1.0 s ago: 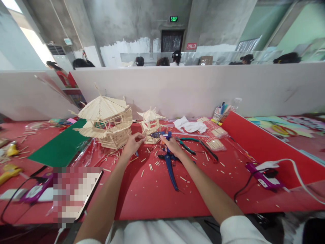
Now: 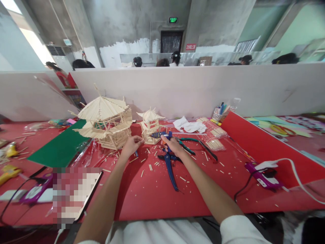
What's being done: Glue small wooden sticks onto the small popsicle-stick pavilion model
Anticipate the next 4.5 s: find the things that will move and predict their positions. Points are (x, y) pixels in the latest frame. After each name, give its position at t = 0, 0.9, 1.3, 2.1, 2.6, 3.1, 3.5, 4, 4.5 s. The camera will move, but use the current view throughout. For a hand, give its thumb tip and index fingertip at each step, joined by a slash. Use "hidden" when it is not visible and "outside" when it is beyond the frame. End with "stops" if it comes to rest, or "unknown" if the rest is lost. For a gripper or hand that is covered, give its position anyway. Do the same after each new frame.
small wooden stick: (142, 140) (143, 141) (145, 141) (154, 142) (154, 142) (154, 142) (146, 145) (145, 143) (141, 134)
left hand: (145, 141)/(143, 141) (146, 142)/(143, 142) (150, 142)/(146, 142) (157, 144)/(155, 144) (157, 144)/(155, 143) (157, 143)/(155, 143) (151, 147)/(147, 149) (149, 145)/(145, 147) (142, 135)/(143, 137)
right hand: (161, 136)/(163, 144) (161, 136)/(162, 143) (159, 139)/(162, 142) (156, 143)/(158, 141) (156, 143)/(157, 142) (156, 142)/(158, 142) stops

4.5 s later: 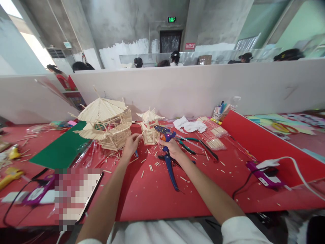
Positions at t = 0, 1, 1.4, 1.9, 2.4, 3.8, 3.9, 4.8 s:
small wooden stick: (141, 135) (141, 133) (142, 133) (142, 133) (141, 133) (155, 142) (155, 142) (145, 136)
left hand: (142, 136)/(143, 138) (142, 132)/(144, 136) (143, 132)/(145, 135) (143, 132)/(145, 135) (142, 132)/(144, 137) (158, 143)/(156, 142) (159, 143)/(157, 142) (146, 137)/(144, 137)
right hand: (158, 141)/(160, 140) (158, 141)/(160, 140) (158, 142)/(160, 140) (158, 141)/(160, 140) (158, 142)/(161, 140) (158, 142)/(160, 140) (157, 141)/(159, 139) (166, 133)/(162, 142)

